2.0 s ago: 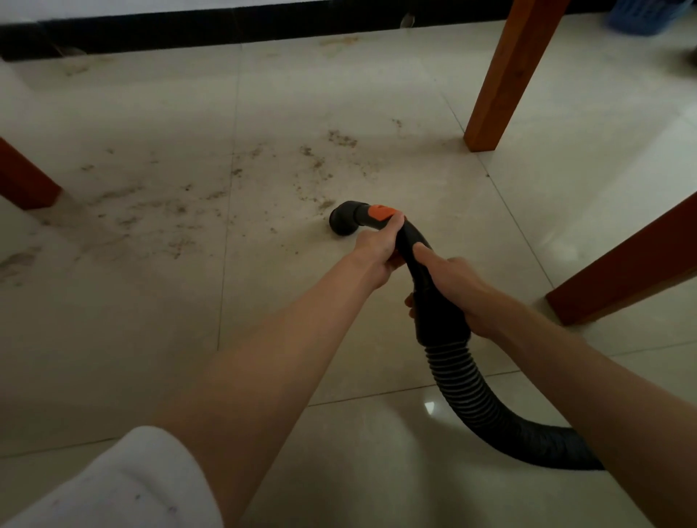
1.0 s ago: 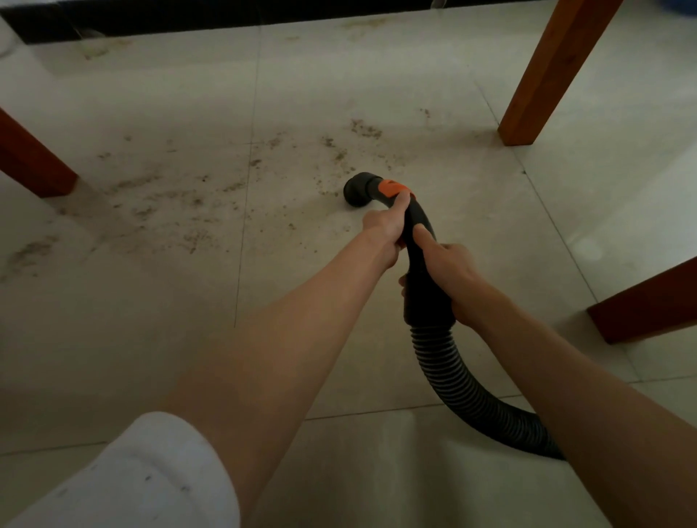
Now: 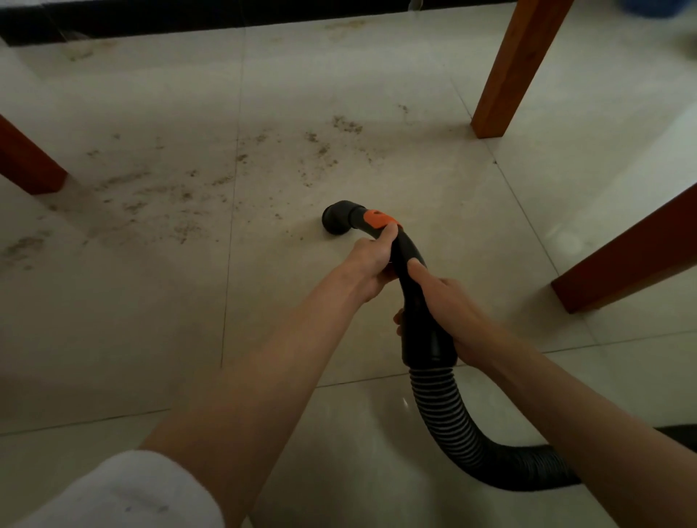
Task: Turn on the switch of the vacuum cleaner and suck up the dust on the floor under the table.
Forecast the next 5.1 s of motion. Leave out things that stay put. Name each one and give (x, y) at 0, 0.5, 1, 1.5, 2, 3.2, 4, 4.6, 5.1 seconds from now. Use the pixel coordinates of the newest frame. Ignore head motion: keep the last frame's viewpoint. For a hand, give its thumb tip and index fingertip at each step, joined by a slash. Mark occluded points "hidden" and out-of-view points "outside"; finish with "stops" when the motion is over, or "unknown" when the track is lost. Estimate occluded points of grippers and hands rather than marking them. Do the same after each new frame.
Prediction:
black vacuum hose wand with orange collar: (404, 250) (364, 235) (367, 223) (324, 224) (293, 218) (311, 231) (294, 229) (363, 259) (348, 262)
left hand: (395, 226)/(403, 246) (356, 213)/(361, 234) (359, 203)/(364, 224) (318, 203)/(323, 220) (287, 198)/(295, 217) (305, 207)/(308, 228) (288, 207)/(292, 224) (360, 233)/(360, 250) (343, 236)/(344, 255)
right hand: (405, 261)/(398, 294) (356, 246)/(352, 285) (358, 234)/(352, 272) (315, 233)/(318, 271) (277, 225)/(278, 263) (298, 240)/(294, 274) (282, 239)/(282, 274) (352, 270)/(347, 304) (338, 274)/(332, 312)

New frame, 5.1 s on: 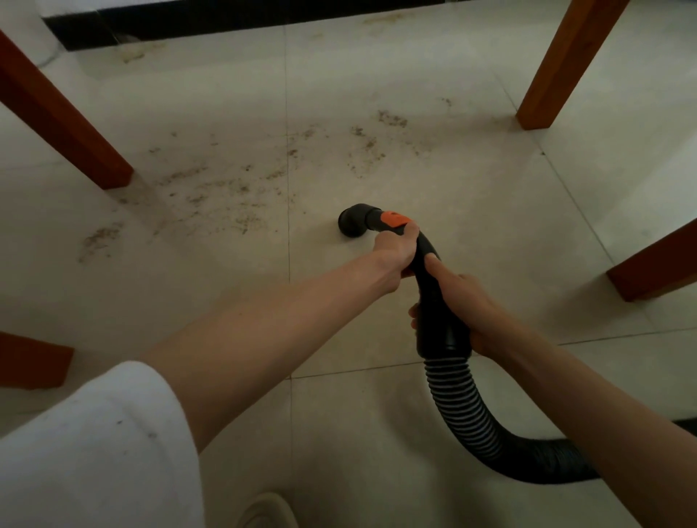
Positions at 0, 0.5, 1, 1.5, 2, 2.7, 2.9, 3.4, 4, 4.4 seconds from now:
black vacuum hose wand with orange collar: (423, 248) (393, 237) (352, 236) (363, 226) (344, 208) (338, 214) (336, 225) (328, 217) (321, 201) (308, 228)
left hand: (413, 224)/(409, 243) (382, 213)/(378, 232) (342, 215)/(338, 234) (355, 205)/(352, 222) (333, 189)/(332, 207) (323, 195)/(327, 214) (320, 207)/(324, 224) (311, 195)/(317, 213) (306, 181)/(311, 199) (288, 210)/(291, 229)
right hand: (421, 258)/(414, 293) (390, 243)/(386, 280) (347, 244)/(343, 279) (358, 235)/(353, 268) (339, 216)/(338, 248) (331, 221)/(335, 256) (329, 230)/(334, 266) (321, 221)/(327, 255) (314, 208)/(323, 239) (298, 234)/(306, 268)

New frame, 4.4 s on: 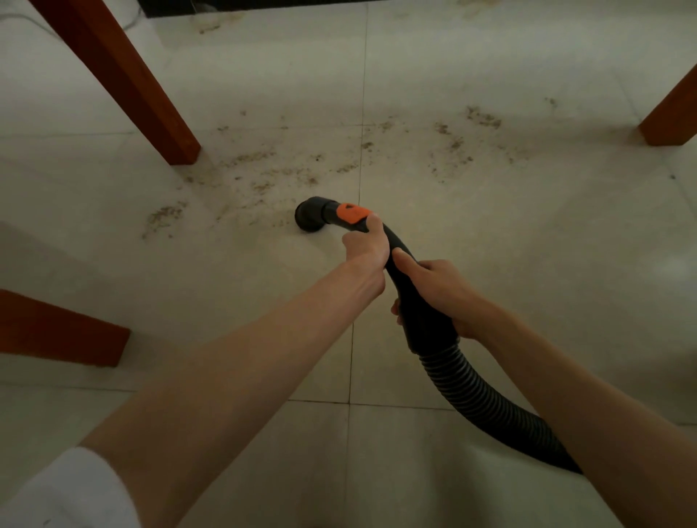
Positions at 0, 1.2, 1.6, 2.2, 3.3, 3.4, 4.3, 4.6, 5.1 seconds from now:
black vacuum hose wand with orange collar: (394, 242) (385, 219) (382, 234) (381, 244) (372, 218) (365, 229) (502, 314) (547, 317) (540, 355)
left hand: (373, 217)/(368, 237) (365, 194)/(367, 214) (361, 212)/(353, 231) (355, 219)/(349, 237) (355, 193)/(360, 211) (344, 202)/(345, 221) (480, 276)/(470, 290) (524, 275)/(512, 294) (529, 314)/(532, 335)
right hand: (389, 251)/(389, 289) (381, 228)/(386, 259) (380, 243)/(384, 280) (376, 251)/(378, 290) (370, 228)/(379, 255) (363, 238)/(371, 265) (508, 333)/(512, 373) (550, 332)/(552, 381) (560, 383)/(556, 424)

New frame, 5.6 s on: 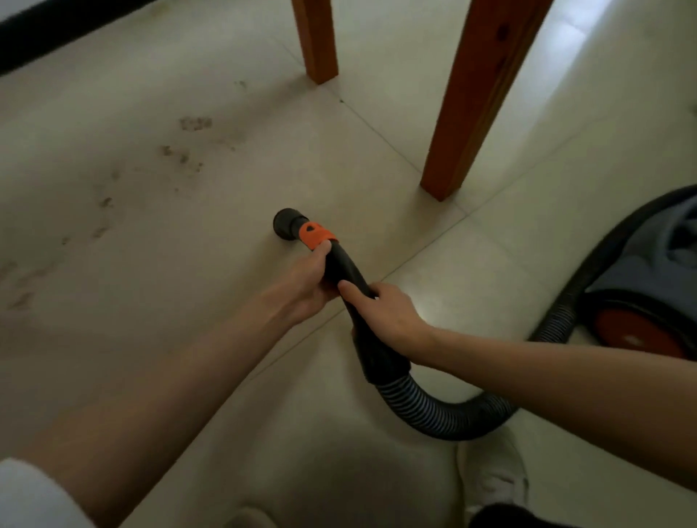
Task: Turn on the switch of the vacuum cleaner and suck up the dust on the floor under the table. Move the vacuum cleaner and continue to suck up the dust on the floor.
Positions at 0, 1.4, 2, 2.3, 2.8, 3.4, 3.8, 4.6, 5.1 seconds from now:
gray canister vacuum cleaner: (653, 283) (653, 283) (653, 283) (653, 283) (653, 283) outside outside (693, 122) outside

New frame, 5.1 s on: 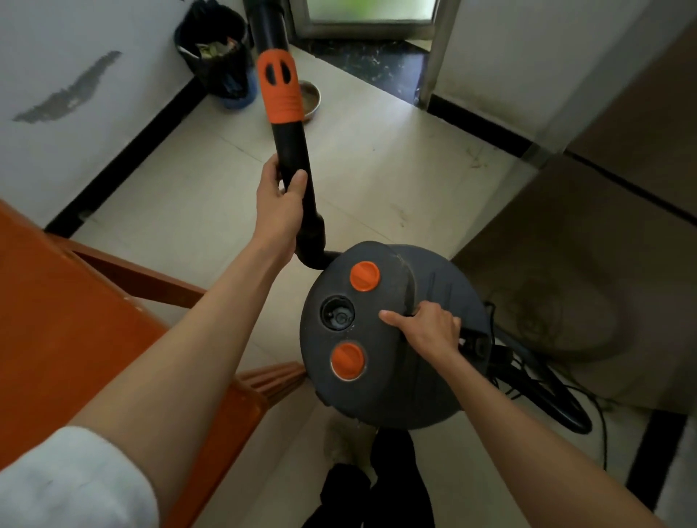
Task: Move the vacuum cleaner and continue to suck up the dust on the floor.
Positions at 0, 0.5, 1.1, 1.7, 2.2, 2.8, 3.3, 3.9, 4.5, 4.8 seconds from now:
black vacuum hose wand with orange collar: (291, 147) (283, 88) (230, 49) (209, 16) outside outside outside outside outside outside
gray canister vacuum cleaner: (394, 334) (365, 292) (303, 249) (300, 200) (300, 168) (294, 161) (305, 132) (302, 118) (291, 115) (291, 115)
left hand: (300, 176)/(292, 154) (288, 116)/(284, 104) (234, 79)/(228, 61) (214, 43)/(203, 26) (208, 6)/outside outside outside outside outside outside
right hand: (382, 306)/(410, 321) (357, 249)/(383, 267) (288, 200)/(307, 217) (280, 144)/(297, 162) (277, 108)/(294, 127) (271, 105)/(289, 106) (290, 72)/(302, 75) (291, 48)/(301, 61) outside outside

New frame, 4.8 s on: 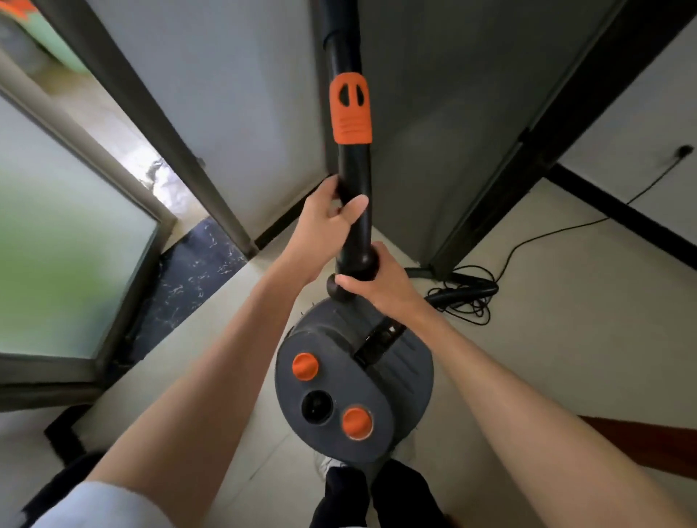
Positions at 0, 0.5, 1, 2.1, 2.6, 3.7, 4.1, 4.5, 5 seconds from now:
black vacuum hose wand with orange collar: (354, 169) (635, 283) outside outside (525, 491) (516, 521) (508, 502) outside outside
gray canister vacuum cleaner: (354, 381) (354, 381) (354, 381) (354, 381) (351, 380) (282, 441) (249, 470) (252, 494) (249, 494)
left hand: (362, 195)/(359, 179) (457, 342)/(462, 302) (543, 464)/(560, 413) (424, 496)/(436, 466) (389, 379)/(378, 353) (326, 458)/(325, 418) (278, 507)/(308, 474) outside outside
right hand: (335, 276)/(353, 253) (547, 362)/(579, 348) outside outside (485, 517)/(489, 511) outside (458, 519)/(475, 510) outside outside

